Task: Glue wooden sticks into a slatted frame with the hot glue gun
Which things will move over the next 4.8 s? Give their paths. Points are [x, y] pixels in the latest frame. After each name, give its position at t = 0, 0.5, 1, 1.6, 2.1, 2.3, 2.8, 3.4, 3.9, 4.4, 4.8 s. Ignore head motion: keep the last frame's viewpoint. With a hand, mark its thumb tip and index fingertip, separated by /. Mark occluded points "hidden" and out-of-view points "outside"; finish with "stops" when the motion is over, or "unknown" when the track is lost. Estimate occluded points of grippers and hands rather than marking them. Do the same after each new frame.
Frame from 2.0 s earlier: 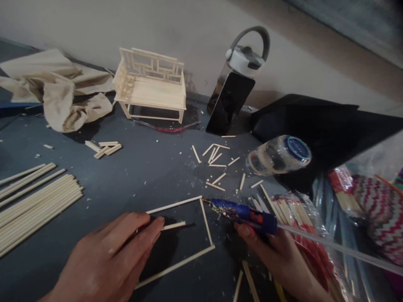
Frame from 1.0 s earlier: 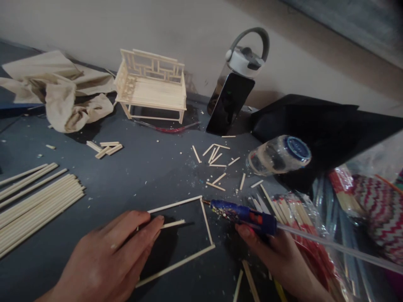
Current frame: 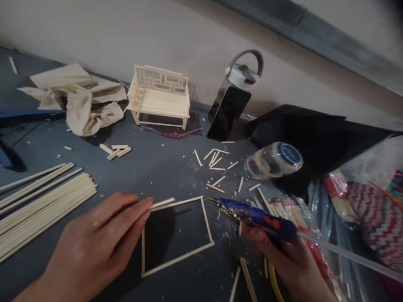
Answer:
blue hot glue gun: [258, 218] [259, 228] [183, 233] [183, 228] [183, 228] [183, 228] [192, 232] [183, 230] [182, 230] [185, 233] [220, 267]
thin wooden stick: [151, 206] [133, 209] [117, 201] [117, 202] [118, 201] [119, 201] [117, 200] [116, 199] [117, 199] [118, 200] [115, 195]
left hand: [142, 219]/[153, 204] [122, 218]/[134, 204] [111, 209]/[123, 199] [110, 209]/[123, 199] [111, 209]/[123, 199] [111, 209]/[124, 198] [110, 208]/[123, 199] [110, 207]/[123, 196] [110, 207]/[123, 197] [110, 207]/[124, 197] [107, 206]/[119, 195]
right hand: [249, 230]/[244, 230] [246, 244]/[241, 231] [174, 245]/[186, 260] [175, 239]/[183, 252] [175, 238]/[184, 251] [175, 238]/[184, 250] [179, 245]/[188, 256] [174, 242]/[183, 253] [174, 244]/[180, 252] [175, 246]/[182, 252] [226, 274]/[213, 258]

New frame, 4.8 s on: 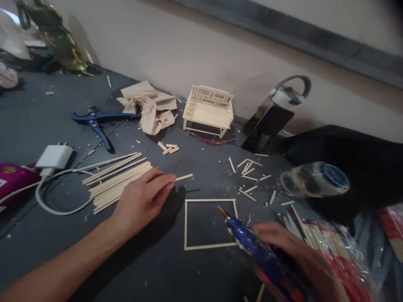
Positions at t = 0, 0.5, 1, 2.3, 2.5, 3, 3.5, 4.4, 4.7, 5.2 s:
blue hot glue gun: [259, 254] [280, 247] [300, 260] [287, 271] [287, 271] [287, 271] [287, 271] [287, 271] hidden hidden
thin wooden stick: [174, 180] [217, 224] [235, 243] [213, 205] [213, 204] [214, 203] stops
left hand: [171, 186]/[175, 180] [206, 233]/[216, 218] [217, 243]/[231, 235] [182, 206]/[183, 205] [182, 206]/[182, 207] [184, 205]/[185, 206] [186, 205]/[183, 207] [190, 210]/[188, 206] [189, 207]/[188, 204] [189, 205]/[189, 202]
right hand: [265, 262]/[256, 243] [299, 261]/[285, 243] [298, 270]/[294, 247] [244, 206]/[240, 211] [243, 205]/[238, 208] [245, 205]/[239, 205] [244, 204]/[237, 198] [247, 205]/[242, 202] [242, 206]/[235, 207] [239, 206]/[234, 207]

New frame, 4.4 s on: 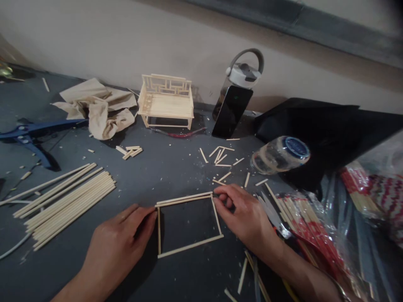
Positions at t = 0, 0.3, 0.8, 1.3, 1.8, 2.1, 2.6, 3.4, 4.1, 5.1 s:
left hand: [155, 218]/[157, 212] [155, 214]/[156, 210] [155, 213]/[157, 209] [158, 213]/[157, 209] [158, 213]/[159, 207] [158, 213]/[158, 207] [160, 215]/[159, 207] [159, 214]/[159, 207] [156, 204]/[161, 199] [159, 203]/[165, 201]
right hand: [219, 197]/[214, 194] [214, 199]/[209, 201] [210, 199]/[208, 201] [213, 198]/[212, 207] [214, 196]/[215, 205] [213, 196]/[214, 204] [227, 200]/[220, 200] [219, 193]/[219, 199] [216, 193]/[210, 188] [218, 205]/[212, 199]

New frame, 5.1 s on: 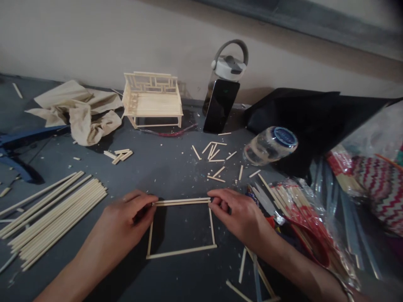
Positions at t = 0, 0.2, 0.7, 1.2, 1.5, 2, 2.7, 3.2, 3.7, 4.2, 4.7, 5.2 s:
rectangular wooden stick frame: [181, 226] [181, 227] [183, 226] [180, 232] [180, 232] [181, 231] [181, 231] [180, 233] [181, 231] [182, 232] [187, 229] [185, 235]
thin wooden stick: [182, 203] [182, 203] [183, 202] [178, 208] [178, 208] [178, 206] [178, 207] [178, 208] [179, 207] [179, 208] [185, 205] [183, 211]
left hand: [154, 206]/[160, 203] [154, 206]/[159, 202] [154, 204]/[159, 204] [143, 209]/[151, 201] [142, 212]/[146, 217] [147, 211]/[148, 216] [145, 210]/[148, 218] [138, 221]/[147, 212] [147, 225]/[151, 211] [148, 234]/[151, 212] [145, 237]/[145, 213] outside
right hand: [214, 201]/[208, 196] [212, 200]/[208, 199] [212, 200]/[208, 203] [216, 202]/[210, 196] [214, 202]/[209, 203] [212, 200]/[209, 206] [211, 198]/[208, 206] [223, 208]/[213, 198] [216, 210]/[205, 200] [213, 213]/[203, 201] [216, 210]/[210, 202] [216, 211]/[219, 218]

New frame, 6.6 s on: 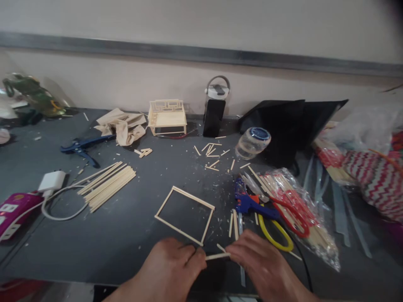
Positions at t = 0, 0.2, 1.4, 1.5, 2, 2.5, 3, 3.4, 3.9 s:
blue hot glue gun: [244, 200] [244, 200] [244, 200] [244, 200] [244, 200] [247, 202] [250, 202] [276, 210] [249, 212]
rectangular wooden stick frame: [186, 215] [186, 215] [185, 205] stops
thin wooden stick: [193, 199] [193, 199] [187, 188] stops
thin wooden stick: [215, 257] [206, 212] [159, 162] [159, 164] [164, 167] [163, 166] [161, 162] [170, 173] [172, 176]
left hand: [196, 262]/[202, 264] [190, 218]/[198, 214] [155, 165]/[160, 173] [156, 166]/[160, 174] [160, 169]/[162, 177] [163, 170]/[161, 177] [157, 166]/[161, 173] [169, 180]/[168, 181] [169, 181]/[168, 184]
right hand: [237, 251]/[227, 259] [226, 211]/[217, 215] [192, 189]/[193, 192] [191, 188]/[192, 191] [190, 187]/[190, 188] [253, 196]/[247, 180] [258, 207]/[250, 192] [262, 209]/[253, 205] [238, 210]/[233, 216]

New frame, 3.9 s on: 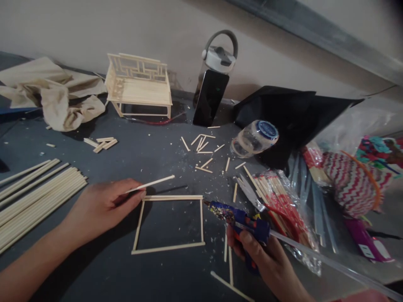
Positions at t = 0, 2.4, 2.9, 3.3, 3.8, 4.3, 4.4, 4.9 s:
blue hot glue gun: [242, 223] hidden hidden [266, 232] [252, 221] [195, 224] [189, 220] [186, 214]
thin wooden stick: [147, 185] [146, 185] [146, 183] [142, 178] [143, 178] [127, 165] stops
left hand: [143, 195]/[143, 196] [142, 193]/[142, 194] [142, 193]/[142, 193] [140, 189]/[139, 189] [139, 189]/[139, 189] [116, 171]/[130, 174] [114, 171]/[130, 176] [115, 172]/[130, 180]

